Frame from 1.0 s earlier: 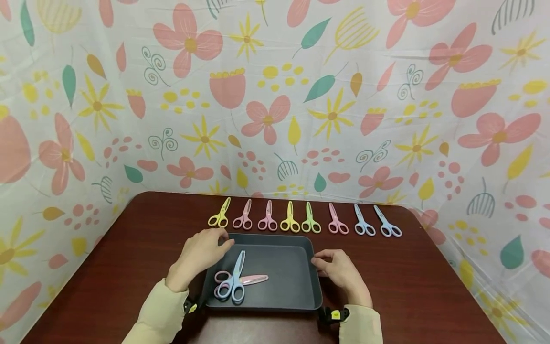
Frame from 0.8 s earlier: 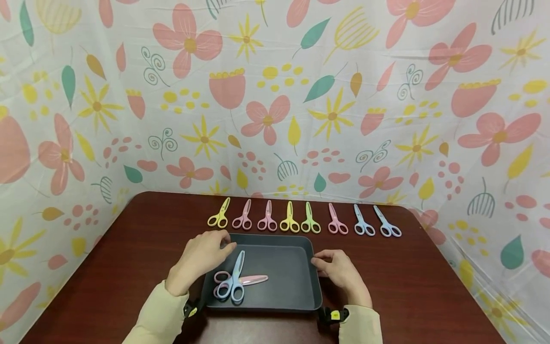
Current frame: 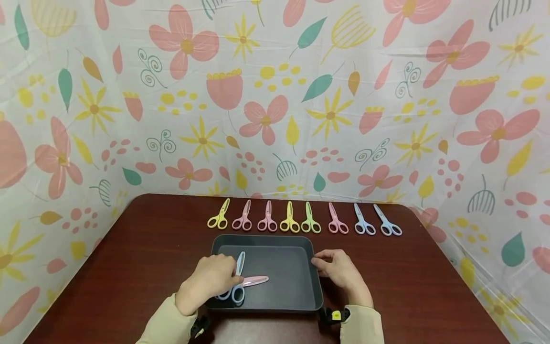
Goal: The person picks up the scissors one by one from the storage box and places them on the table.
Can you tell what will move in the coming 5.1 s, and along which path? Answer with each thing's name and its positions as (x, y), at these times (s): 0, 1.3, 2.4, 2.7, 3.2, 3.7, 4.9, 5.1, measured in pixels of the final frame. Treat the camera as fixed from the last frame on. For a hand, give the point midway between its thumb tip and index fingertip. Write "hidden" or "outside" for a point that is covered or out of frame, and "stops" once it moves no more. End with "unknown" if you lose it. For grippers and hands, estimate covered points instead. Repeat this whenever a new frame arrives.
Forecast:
light blue scissors: (236, 277) (242, 277) (236, 246) (227, 238) (210, 227) (198, 217) (196, 209) (197, 211)
left hand: (246, 282) (243, 286) (237, 262) (227, 254) (214, 241) (205, 230) (201, 222) (201, 224)

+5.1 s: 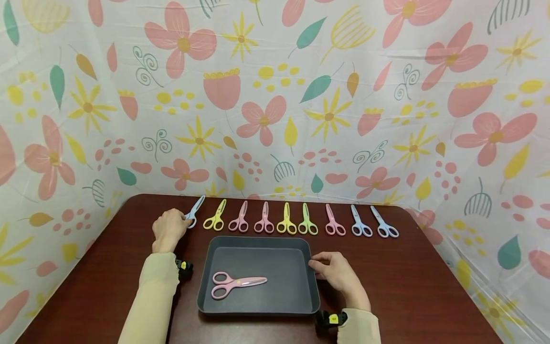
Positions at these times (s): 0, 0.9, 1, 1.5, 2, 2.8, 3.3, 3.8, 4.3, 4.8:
left hand: (197, 225) (198, 226) (198, 226) (197, 219) (201, 222) (228, 253) (234, 281) (231, 287) stops

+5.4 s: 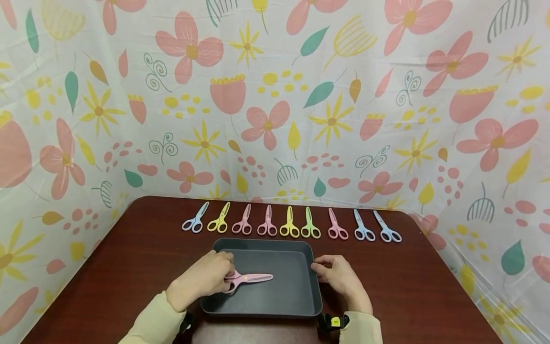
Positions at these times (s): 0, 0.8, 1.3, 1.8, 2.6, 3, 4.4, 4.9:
pink scissors: (243, 279) (234, 255) (226, 245) (215, 235) (192, 221) (179, 220) (173, 215) (174, 215)
left hand: (237, 283) (230, 262) (222, 254) (211, 244) (193, 237) (185, 234) (180, 228) (180, 227)

